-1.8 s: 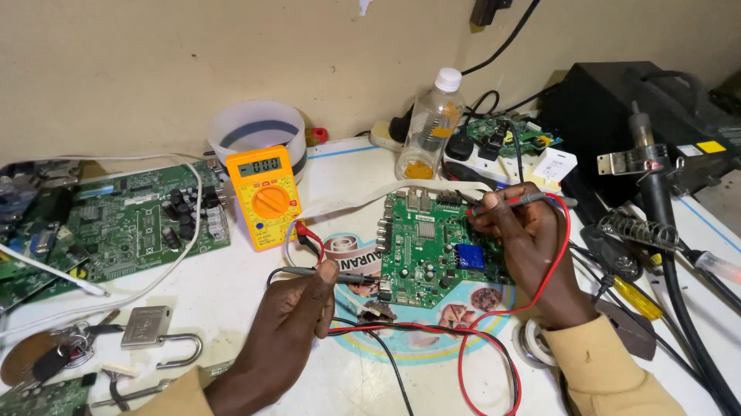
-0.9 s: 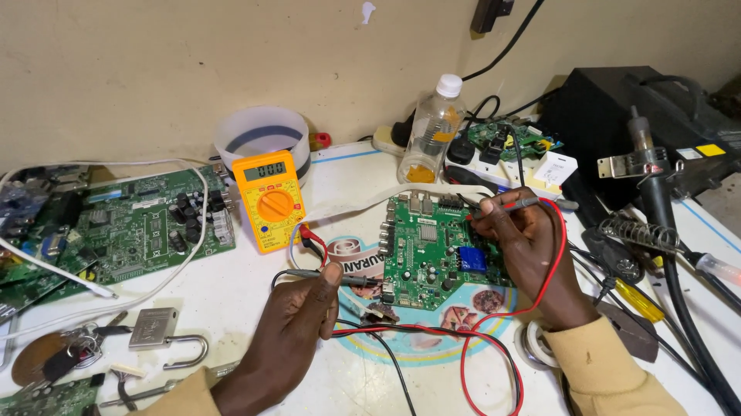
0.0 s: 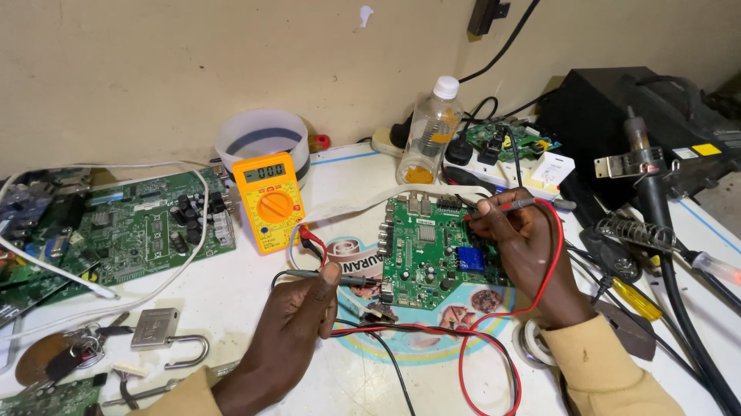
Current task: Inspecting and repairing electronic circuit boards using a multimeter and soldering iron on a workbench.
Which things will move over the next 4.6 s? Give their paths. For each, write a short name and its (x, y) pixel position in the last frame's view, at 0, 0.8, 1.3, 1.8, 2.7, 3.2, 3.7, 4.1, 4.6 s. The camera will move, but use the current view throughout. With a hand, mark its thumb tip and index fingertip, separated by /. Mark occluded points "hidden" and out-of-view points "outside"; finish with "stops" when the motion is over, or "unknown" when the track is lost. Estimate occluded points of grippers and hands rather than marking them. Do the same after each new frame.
red multimeter probe: (508, 207) (510, 206) (508, 206) (508, 207) (499, 230) (487, 236) (476, 238) (472, 238) (470, 237)
right hand: (483, 203)/(481, 208) (487, 200)/(485, 210) (487, 200)/(486, 210) (487, 200)/(489, 206) (475, 227)/(477, 237) (462, 239)/(468, 244) (454, 242)/(462, 250) (450, 242)/(457, 255) (446, 242)/(458, 253)

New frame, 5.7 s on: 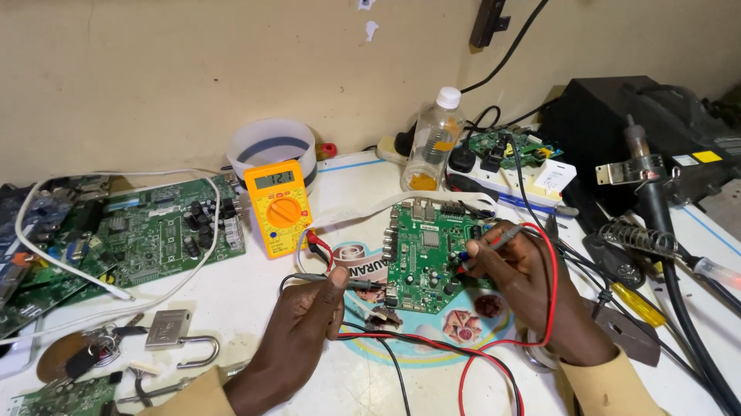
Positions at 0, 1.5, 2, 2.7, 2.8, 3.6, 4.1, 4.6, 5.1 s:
red multimeter probe: (493, 245) (490, 260) (490, 259) (490, 260) (492, 260) (515, 263) (538, 318) (524, 321) (438, 363)
left hand: (341, 272)/(330, 337) (339, 274)/(326, 340) (340, 273)/(325, 339) (337, 272)/(324, 339) (338, 274)/(324, 337) (339, 274)/(323, 338) (340, 272)/(327, 338) (341, 273)/(329, 336) (347, 277)/(353, 264)
right hand: (471, 248)/(478, 255) (464, 268)/(478, 279) (466, 268)/(476, 274) (465, 267)/(476, 276) (465, 267)/(476, 276) (492, 266)/(486, 269) (507, 309)/(521, 303) (499, 310)/(506, 305) (425, 398)/(426, 388)

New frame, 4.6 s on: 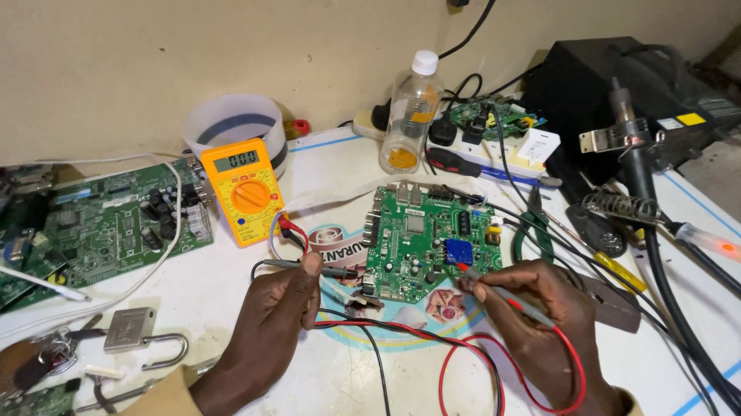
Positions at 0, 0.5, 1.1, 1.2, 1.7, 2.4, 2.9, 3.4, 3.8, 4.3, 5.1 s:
red multimeter probe: (507, 297) (420, 345) (396, 348) stops
black multimeter probe: (329, 272) (331, 266) (320, 274) (318, 276) (307, 270) (293, 261) stops
thin black power cable: (533, 225) (533, 225) (533, 225) (533, 225) (510, 212) (494, 200) (500, 201) (501, 201) (506, 194) (484, 189) (481, 194)
left hand: (312, 259)/(304, 326) (319, 263)/(326, 248) (342, 273)/(346, 274) (341, 274)/(346, 272) (337, 273)/(343, 273) (456, 248)/(458, 216) (471, 242)/(473, 215) (467, 239)/(469, 213) (472, 238)/(470, 214) (473, 234)/(468, 221) (472, 234)/(468, 223)
right hand: (481, 288)/(488, 283) (405, 385)/(407, 375) (485, 361)/(475, 341) (517, 329)/(498, 310) (522, 218)/(512, 205) (505, 203)/(484, 202) (508, 214)/(503, 209) (508, 212)/(502, 212) (518, 206)/(513, 204) (482, 196)/(476, 187) (480, 200)/(476, 185)

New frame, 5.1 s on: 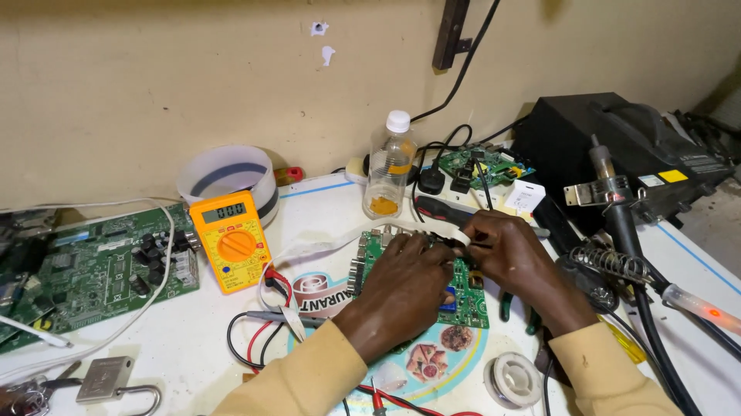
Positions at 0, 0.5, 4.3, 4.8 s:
soldering iron with clear handle: (700, 309) (700, 309) outside hidden
thin black power cable: (465, 248) (463, 239) (492, 266) (492, 266)
left hand: (452, 293)/(450, 280) (453, 293)/(448, 280) (579, 402)/(583, 368) (585, 413)/(588, 374)
right hand: (464, 255)/(460, 240) (474, 247)/(475, 242) (698, 407)/outside unknown

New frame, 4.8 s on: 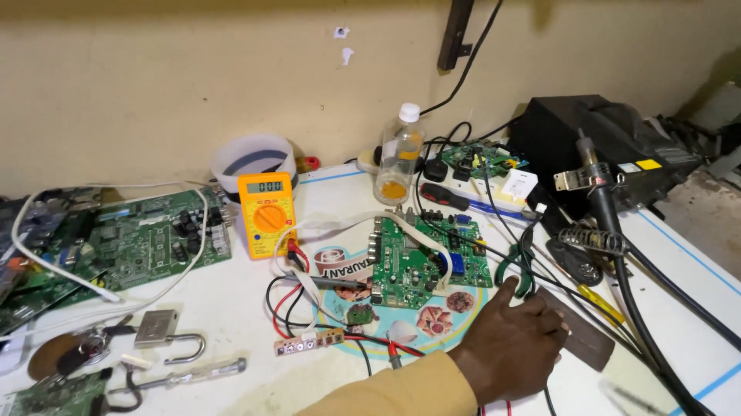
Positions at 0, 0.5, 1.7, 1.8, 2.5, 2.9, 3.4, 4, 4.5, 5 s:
white ribbon cable with button board: (347, 222) (317, 228) (297, 225) stops
left hand: (555, 357)/(559, 328) (378, 263)/(423, 236) (338, 297)/(355, 279) (341, 293)/(355, 281) (343, 291)/(352, 280) (341, 290)/(353, 281) (330, 294)/(355, 282) (336, 290)/(353, 284) (316, 300)/(349, 278) (317, 298)/(341, 271)

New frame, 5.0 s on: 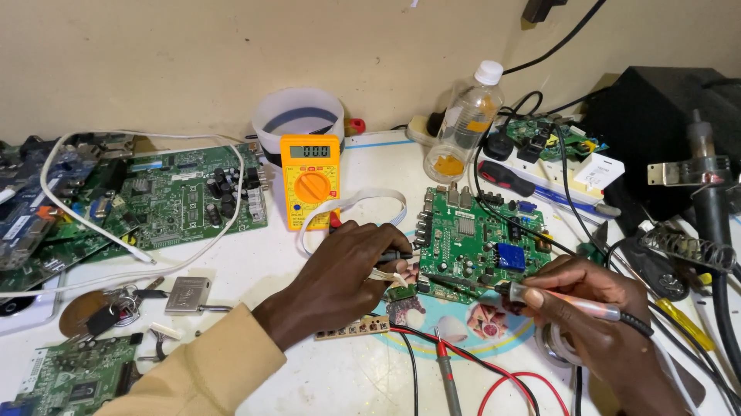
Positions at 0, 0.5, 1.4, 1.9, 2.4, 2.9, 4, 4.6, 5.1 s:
black multimeter probe: (393, 255) (393, 255) (397, 255) (395, 245) (401, 237) (390, 238) (388, 251) (394, 254) (407, 246)
soldering iron with clear handle: (565, 302) (565, 302) outside outside outside stops
brown sandpaper piece: (677, 376) (677, 376) (677, 376) (677, 376) (678, 366) (674, 256) (416, 201) (473, 162) (434, 188)
white ribbon cable with button board: (350, 198) (350, 197) (353, 198) (364, 204) (364, 197) (378, 251) (377, 233) (441, 275) (430, 261)
left hand: (373, 283)/(404, 256) (371, 284)/(404, 256) (380, 283)/(409, 258) (408, 261)/(412, 240) (409, 251)/(417, 235) (393, 251)/(419, 236) (409, 232)/(409, 227) (413, 223)/(431, 215) (423, 236)/(430, 225)
right hand: (529, 297)/(528, 287) (529, 297)/(529, 286) outside outside (656, 366)/(676, 351) (654, 269)/(645, 240) (440, 204)/(426, 173) (472, 186)/(460, 165) (452, 205)/(443, 174)

